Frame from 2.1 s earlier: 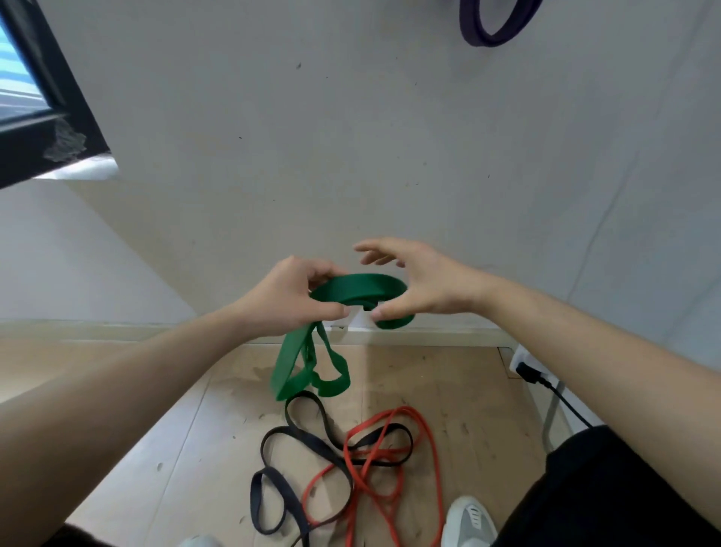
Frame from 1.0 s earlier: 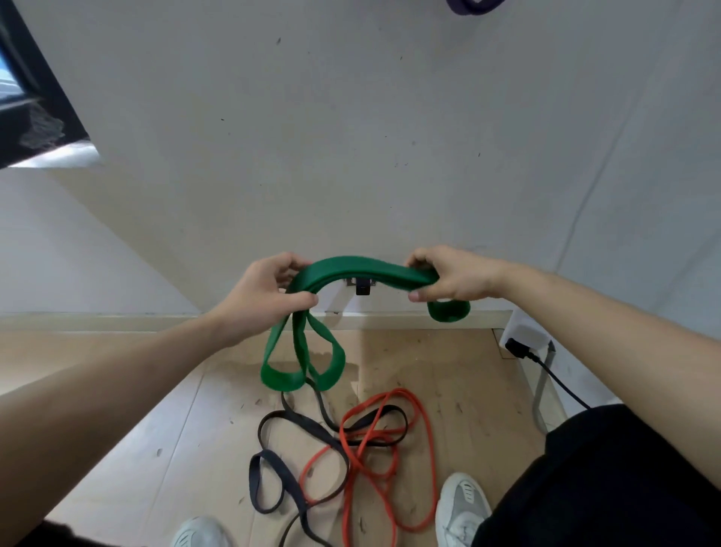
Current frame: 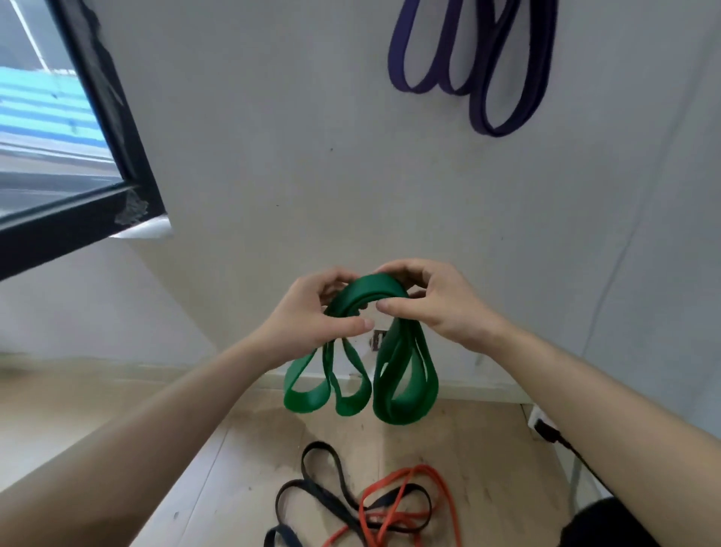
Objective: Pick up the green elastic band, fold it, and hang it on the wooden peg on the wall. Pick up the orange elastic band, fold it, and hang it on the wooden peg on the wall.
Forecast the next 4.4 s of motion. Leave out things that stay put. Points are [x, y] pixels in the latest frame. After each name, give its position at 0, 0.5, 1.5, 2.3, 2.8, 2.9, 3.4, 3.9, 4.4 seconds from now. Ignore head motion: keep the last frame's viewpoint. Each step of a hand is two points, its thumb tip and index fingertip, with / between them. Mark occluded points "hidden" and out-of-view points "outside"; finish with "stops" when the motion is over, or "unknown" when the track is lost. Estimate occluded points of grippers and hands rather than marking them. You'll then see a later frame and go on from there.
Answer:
green elastic band: [372, 289] [384, 157] [380, 24] [379, 54] [380, 62] [378, 57] [363, 73] stops
orange elastic band: [397, 508] [397, 508] [397, 508] [397, 508] [397, 508] [397, 508] [397, 508] [397, 508] [383, 536]
left hand: [370, 323]/[366, 290] [391, 124]/[379, 102] outside outside outside outside outside [331, 325]/[336, 319] [344, 509]/[350, 504]
right hand: [379, 304]/[373, 277] [416, 146]/[413, 109] outside outside outside outside outside [389, 316]/[384, 309] [379, 494]/[373, 480]

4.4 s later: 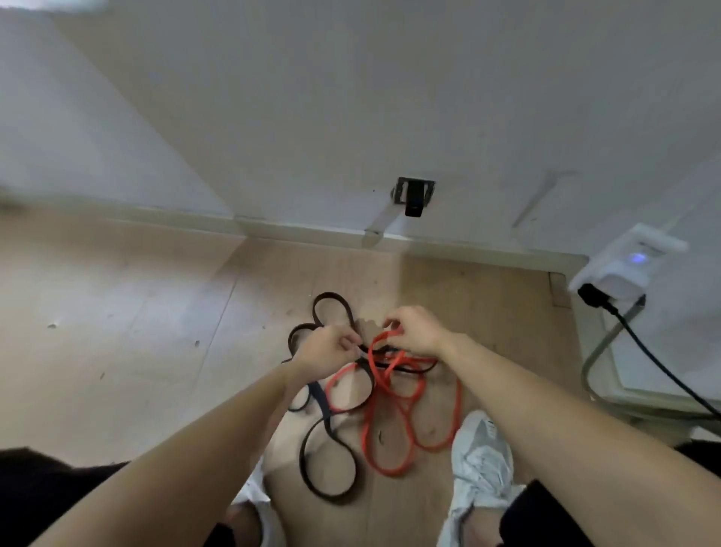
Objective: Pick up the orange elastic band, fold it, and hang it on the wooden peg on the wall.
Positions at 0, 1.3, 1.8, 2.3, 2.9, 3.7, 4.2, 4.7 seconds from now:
orange elastic band: [392, 383] [460, 368] [492, 293] [580, 168] [420, 182] [342, 169] [325, 177] [349, 173]
left hand: [354, 356]/[360, 352] [427, 274]/[406, 239] [484, 180]/[460, 141] [411, 145]/[411, 139] [399, 140]/[398, 137] [326, 54]/[339, 65] [354, 103]/[364, 104] [360, 110]/[368, 94]
right hand: [390, 346]/[385, 334] [475, 149]/[482, 154] outside outside outside [470, 146]/[463, 130] [381, 129]/[371, 100] [388, 101]/[378, 85]

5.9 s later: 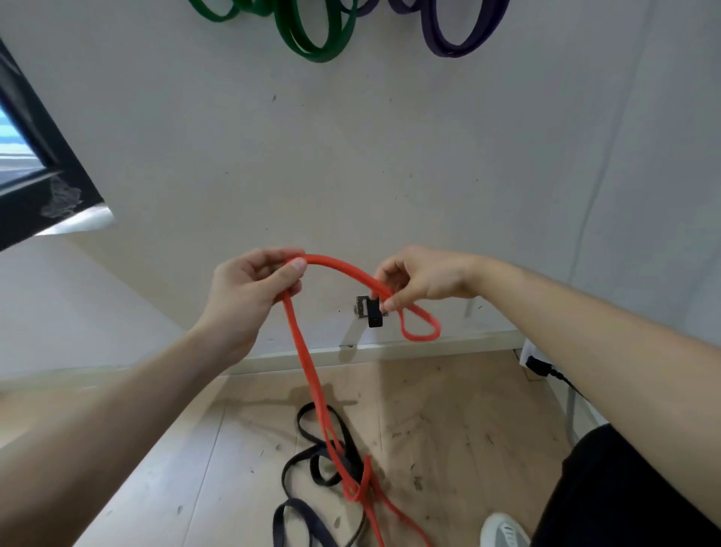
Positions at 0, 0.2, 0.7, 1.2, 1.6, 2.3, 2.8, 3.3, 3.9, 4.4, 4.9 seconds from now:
orange elastic band: [300, 344] [319, 368] [329, 371] [300, 344] [287, 344] [319, 347] [315, 328] [299, 344] [323, 312] [287, 299] [329, 346]
left hand: [301, 264]/[302, 257] [327, 294]/[328, 283] [328, 304]/[330, 312] [293, 273]/[297, 267] [277, 243]/[283, 238] [325, 303]/[327, 309] [293, 269]/[299, 257] [310, 269]/[321, 252] [322, 295]/[330, 288] [276, 233]/[275, 219] [330, 291]/[332, 280]
right hand: [385, 309]/[375, 300] [347, 309]/[338, 301] [346, 232]/[340, 233] [388, 218]/[385, 221] [364, 283]/[361, 279] [349, 232]/[341, 229] [389, 227]/[382, 224] [335, 272]/[331, 263] [375, 199]/[376, 197] [375, 270]/[371, 266] [340, 261]/[334, 252]

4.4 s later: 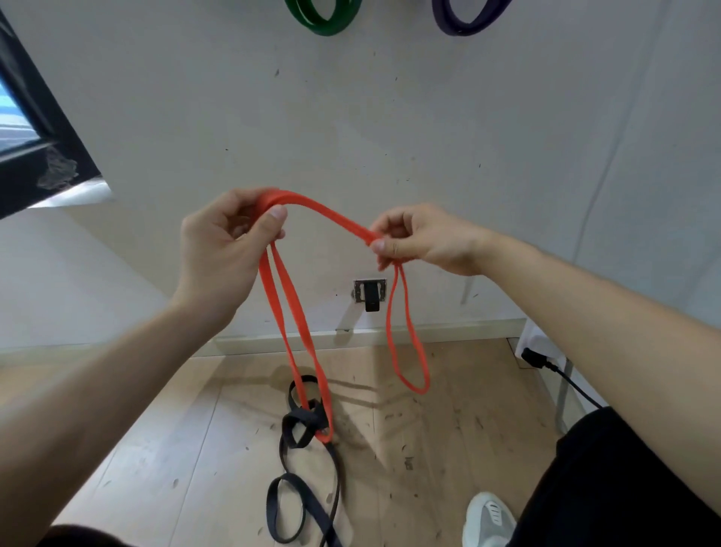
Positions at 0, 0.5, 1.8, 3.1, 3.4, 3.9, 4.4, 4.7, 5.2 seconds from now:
orange elastic band: [287, 276] [328, 323] [318, 289] [333, 261] [336, 241] [363, 267] [366, 277] stops
left hand: [278, 209]/[277, 195] [331, 269]/[333, 259] [331, 256]/[331, 244] [335, 276]/[334, 277] [320, 254]/[329, 262] [307, 245]/[315, 261] [345, 261]/[346, 248] [351, 260]/[335, 234] [348, 252]/[353, 252]
right hand: [375, 251]/[371, 246] [341, 240]/[336, 231] [341, 224]/[336, 217] [356, 188]/[350, 185] [387, 190]/[381, 190] [392, 199]/[383, 199] [374, 197]/[365, 200] [372, 194]/[363, 195] [373, 193]/[363, 190]

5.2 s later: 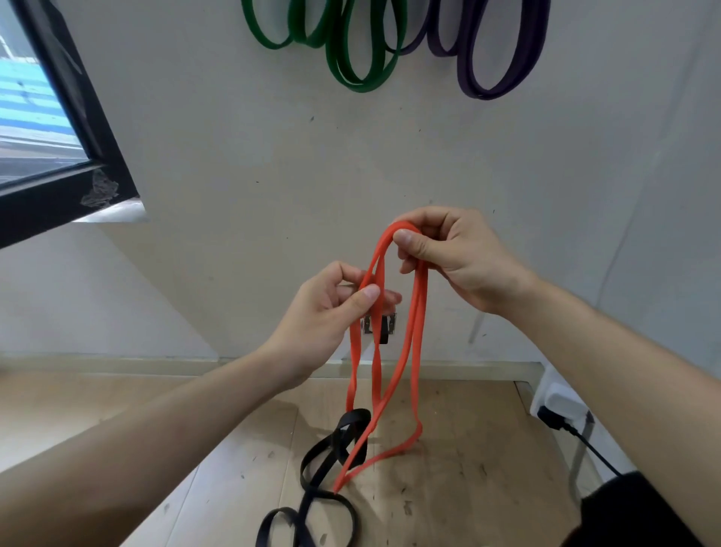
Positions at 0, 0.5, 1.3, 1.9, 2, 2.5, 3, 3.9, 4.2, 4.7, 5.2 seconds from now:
orange elastic band: [381, 316] [383, 272] [392, 378] [423, 390] [422, 386] [417, 384] [409, 384] [398, 315] [376, 299] [355, 305] [342, 354]
black elastic band: [321, 468] [321, 468] [321, 468] outside outside outside [318, 489] stops
left hand: [369, 289]/[372, 289] [350, 280]/[349, 263] [332, 424]/[334, 397] [387, 480]/[376, 474] [381, 471]/[369, 468] [369, 425]/[371, 408] [367, 438]/[375, 419] [377, 339]/[384, 327] [345, 319]/[345, 303] [333, 306]/[335, 310] [323, 316]/[333, 324]
right hand: [397, 237]/[388, 234] [407, 287]/[402, 283] [407, 321]/[402, 322] [432, 341]/[427, 336] [431, 343]/[425, 336] [424, 344]/[415, 333] [431, 338]/[423, 330] [417, 312]/[410, 306] [401, 303]/[397, 299] [346, 321]/[345, 300] [354, 325]/[346, 309]

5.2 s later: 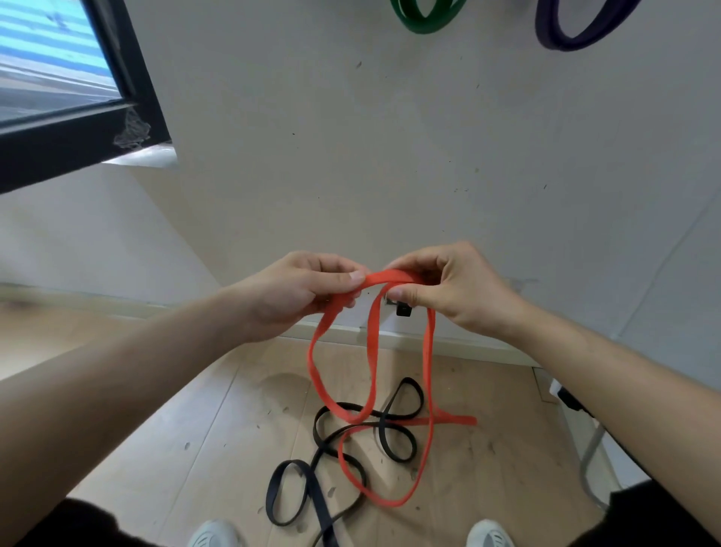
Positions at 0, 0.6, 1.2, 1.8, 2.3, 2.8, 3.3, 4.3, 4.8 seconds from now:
orange elastic band: [377, 321] [371, 320] [431, 336] [402, 352] [434, 343] [457, 339] [466, 336] [428, 364] [411, 342]
left hand: [362, 280]/[370, 289] [370, 291]/[383, 291] [372, 287]/[378, 279] [380, 289]/[381, 280] [351, 341]/[354, 329] [343, 318]/[352, 314] [317, 293]/[336, 294] [399, 309]/[400, 287] [355, 244]/[361, 247]
right hand: [392, 293]/[384, 275] [395, 280]/[385, 267] [397, 276]/[389, 272] [385, 300]/[379, 277] [419, 258]/[416, 255] [445, 260]/[447, 259] [457, 263]/[458, 263] [410, 292]/[409, 283] [401, 350]/[401, 340]

